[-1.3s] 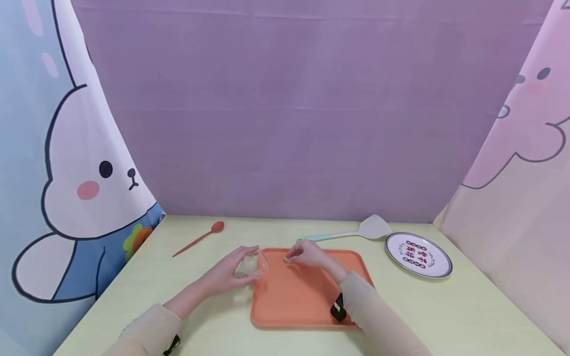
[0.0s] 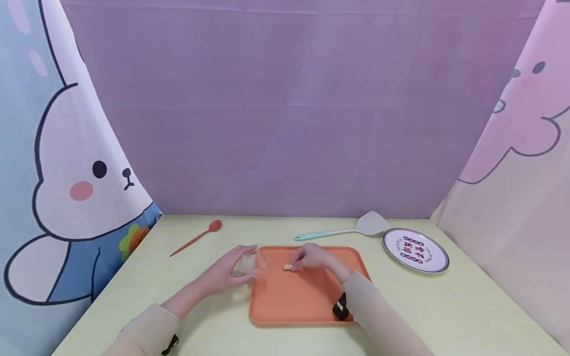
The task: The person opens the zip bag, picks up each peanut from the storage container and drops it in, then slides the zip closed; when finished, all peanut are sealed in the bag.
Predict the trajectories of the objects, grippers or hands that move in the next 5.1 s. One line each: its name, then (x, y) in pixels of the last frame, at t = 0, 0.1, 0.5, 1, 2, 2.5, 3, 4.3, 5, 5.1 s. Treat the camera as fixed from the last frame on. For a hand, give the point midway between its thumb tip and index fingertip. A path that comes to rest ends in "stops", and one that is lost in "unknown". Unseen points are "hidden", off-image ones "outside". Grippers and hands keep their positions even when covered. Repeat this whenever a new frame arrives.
clear zip bag with peanuts: (250, 263) (250, 263) (250, 264) (251, 263) (246, 264) (246, 260) (245, 260) (298, 254) (302, 264) (301, 263)
peanut in shell: (288, 267) (288, 267) (292, 254) (281, 248) (255, 258) hidden hidden hidden hidden hidden
left hand: (255, 261) (255, 262) (256, 262) (256, 262) (255, 262) (252, 257) (250, 252) (280, 235) (294, 242) (294, 242)
right hand: (290, 269) (290, 269) (294, 257) (283, 252) (256, 262) (261, 260) (256, 274) (311, 232) (299, 241) (299, 242)

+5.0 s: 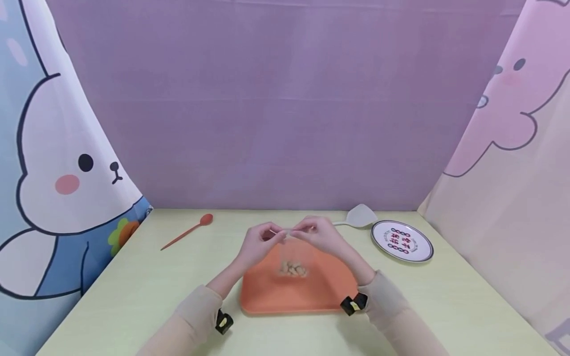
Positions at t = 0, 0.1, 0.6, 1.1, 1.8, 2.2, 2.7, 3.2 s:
clear zip bag with peanuts: (292, 256) (291, 255) (289, 257) (288, 255) (280, 253) (247, 244) (218, 259) (222, 263)
left hand: (284, 234) (284, 234) (280, 236) (274, 234) (263, 230) (233, 222) (200, 234) (209, 244)
right hand: (289, 234) (289, 235) (289, 236) (298, 236) (297, 234) (268, 230) (235, 238) (266, 236)

